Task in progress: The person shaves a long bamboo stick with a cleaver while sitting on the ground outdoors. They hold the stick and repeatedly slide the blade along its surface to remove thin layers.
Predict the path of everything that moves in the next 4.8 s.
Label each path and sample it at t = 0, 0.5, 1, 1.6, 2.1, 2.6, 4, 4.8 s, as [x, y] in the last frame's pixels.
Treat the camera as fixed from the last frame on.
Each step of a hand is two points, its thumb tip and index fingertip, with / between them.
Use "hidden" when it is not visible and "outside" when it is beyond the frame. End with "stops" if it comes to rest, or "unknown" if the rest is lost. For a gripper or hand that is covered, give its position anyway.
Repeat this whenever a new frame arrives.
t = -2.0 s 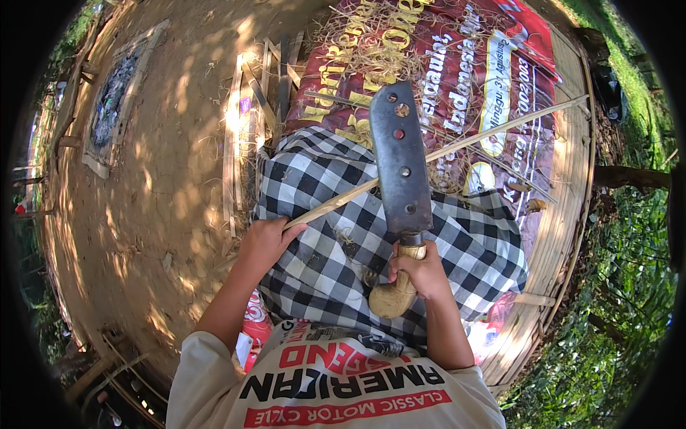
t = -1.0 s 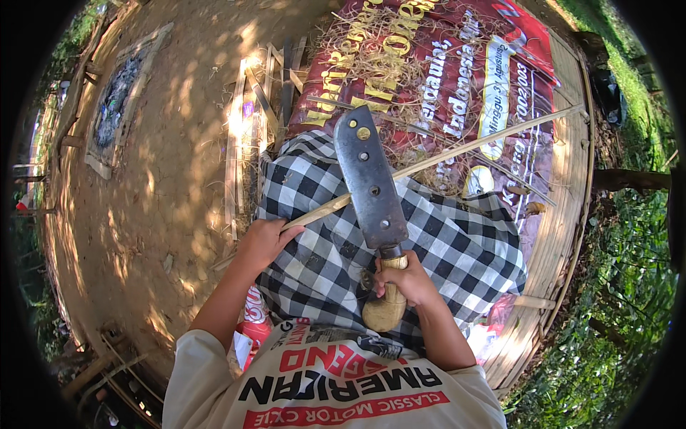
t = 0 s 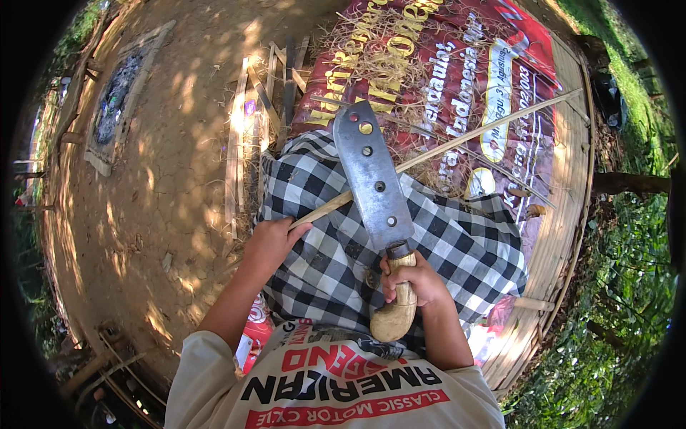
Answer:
cleaver with wooden handle: [386, 214] [402, 203] [400, 209] [384, 222] [399, 208] [373, 227] [507, 297] [549, 278]
long bamboo stick: [401, 167] [403, 167] [408, 167] [398, 165] [396, 158] [390, 163] [590, 149] [452, 21]
left hand: [310, 225]/[289, 234] [311, 225]/[290, 231] [310, 227]/[288, 233] [310, 224]/[289, 232] [311, 222]/[291, 230] [311, 221]/[290, 230] [528, 237]/[504, 263] [530, 172]/[518, 182]
right hand: [393, 279]/[389, 267] [392, 271]/[394, 261] [393, 277]/[393, 268] [396, 287]/[389, 277] [390, 274]/[390, 264] [387, 286]/[385, 275] [465, 333]/[469, 328] [496, 298]/[504, 295]

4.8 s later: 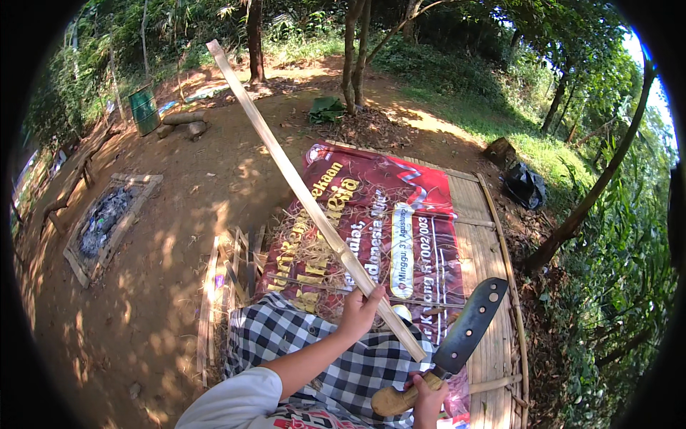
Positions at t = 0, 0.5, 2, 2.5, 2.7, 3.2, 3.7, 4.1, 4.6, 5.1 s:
cleaver with wooden handle: [456, 346] [429, 324] [433, 329] [431, 327] [435, 328] [442, 316] [423, 298] [309, 302] [266, 335] [275, 344]
long bamboo stick: [324, 223] [286, 286] [308, 341] [300, 344] [297, 348] [306, 341] [313, 330] [300, 306] [300, 304] [302, 312]
left hand: [382, 285]/[384, 295] [367, 304]/[366, 309] [327, 386]/[337, 372] [384, 398]/[400, 382] [321, 351]/[332, 329] [246, 351]/[240, 341] [251, 363]/[247, 365] [255, 352]/[250, 362] stops
right hand: [415, 377]/[424, 374] [391, 348]/[398, 336] [403, 345]/[409, 341] [406, 346]/[410, 341] [410, 347]/[412, 342] [420, 336]/[422, 330] [398, 328]/[404, 320] [332, 343]/[338, 331] [297, 361]/[297, 343] [298, 364]/[304, 344]

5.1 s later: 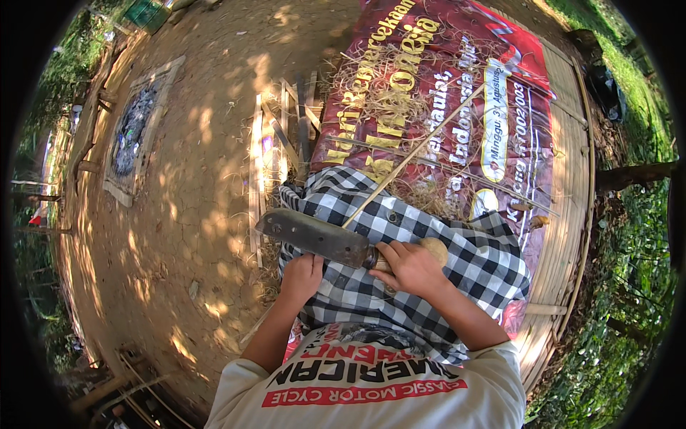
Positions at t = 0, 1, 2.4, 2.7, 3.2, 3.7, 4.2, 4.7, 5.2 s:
cleaver with wooden handle: [345, 247] [363, 215] [365, 203] [366, 208] [355, 218] [350, 226] [381, 188] [357, 218] [347, 222]
long bamboo stick: [377, 191] [378, 182] [380, 182] [376, 186] [376, 190] [381, 191] [388, 170] [386, 181] [387, 183]
right hand: [374, 273]/[383, 246] [378, 246]/[401, 230] [375, 236]/[401, 226] [382, 235]/[406, 222] [375, 237]/[401, 223] [374, 243]/[399, 231] [384, 221]/[411, 216] [381, 234]/[406, 223] [366, 243]/[391, 229]

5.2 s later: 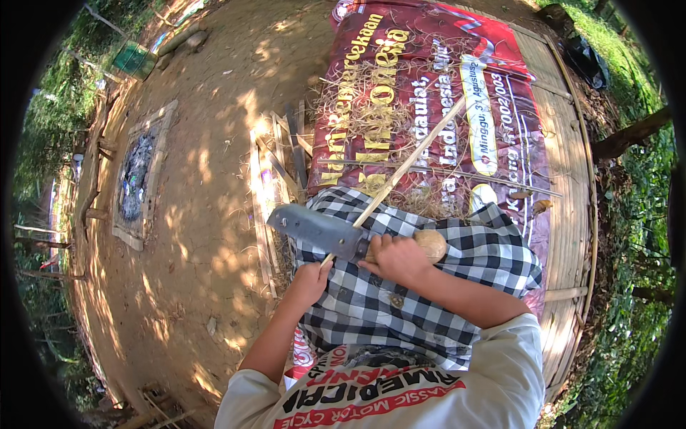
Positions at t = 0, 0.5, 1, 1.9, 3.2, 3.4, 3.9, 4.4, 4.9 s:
cleaver with wooden handle: [345, 240] [419, 177] [402, 172] [436, 172] [424, 184] [419, 179] [423, 191] [410, 199] [457, 180]
long bamboo stick: [379, 197] [386, 203] [381, 194] [389, 196] [375, 212] [371, 214] [368, 210] [379, 213] [389, 213]
left hand: [328, 265]/[320, 278] [329, 266]/[319, 279] [324, 266]/[315, 278] [321, 273]/[314, 280] [304, 295]/[299, 300] [305, 295]/[301, 300] [305, 296]/[301, 301] [309, 288]/[303, 295] [312, 285]/[305, 293]
right hand: [366, 258]/[389, 241] [423, 204]/[446, 200] [407, 205]/[427, 205] [445, 200]/[470, 190] [431, 221]/[454, 215] [431, 219]/[445, 222] [438, 216]/[462, 208] [427, 232]/[444, 225] [468, 210]/[492, 205]

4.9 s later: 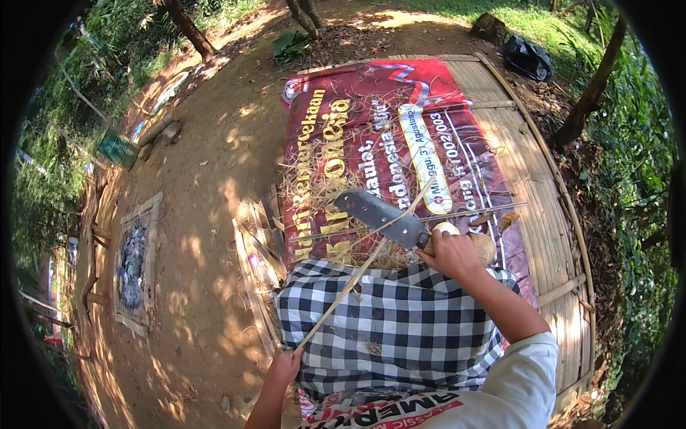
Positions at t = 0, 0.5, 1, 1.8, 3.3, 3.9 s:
cleaver with wooden handle: [404, 228] [400, 221] [394, 240] [369, 266] [385, 246] [489, 216]
long bamboo stick: [359, 272] [357, 270] [355, 274] [354, 275] [356, 261] [341, 244]
right hand: [420, 251]/[443, 239] [416, 247]/[430, 239] [415, 260]/[438, 244] [387, 288]/[408, 266] [405, 273]/[424, 259] [491, 202]/[499, 206]

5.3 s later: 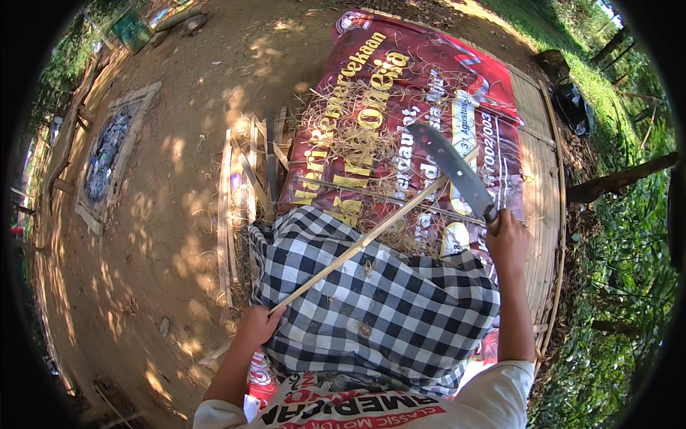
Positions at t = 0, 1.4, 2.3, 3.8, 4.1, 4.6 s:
cleaver with wooden handle: [474, 193] [446, 238] [453, 259] [449, 252] [453, 245] [461, 239]
long bamboo stick: [348, 253] [353, 262] [353, 272] [355, 258] [354, 255] [358, 258]
left hand: [284, 309]/[271, 319] [270, 308]/[254, 314] [265, 304]/[249, 307] [271, 299]/[253, 306] stops
right hand: [493, 225]/[498, 220] [433, 298]/[436, 283] [452, 314]/[452, 302] [437, 308]/[439, 296] [447, 304]/[446, 293] [444, 296]/[445, 284]

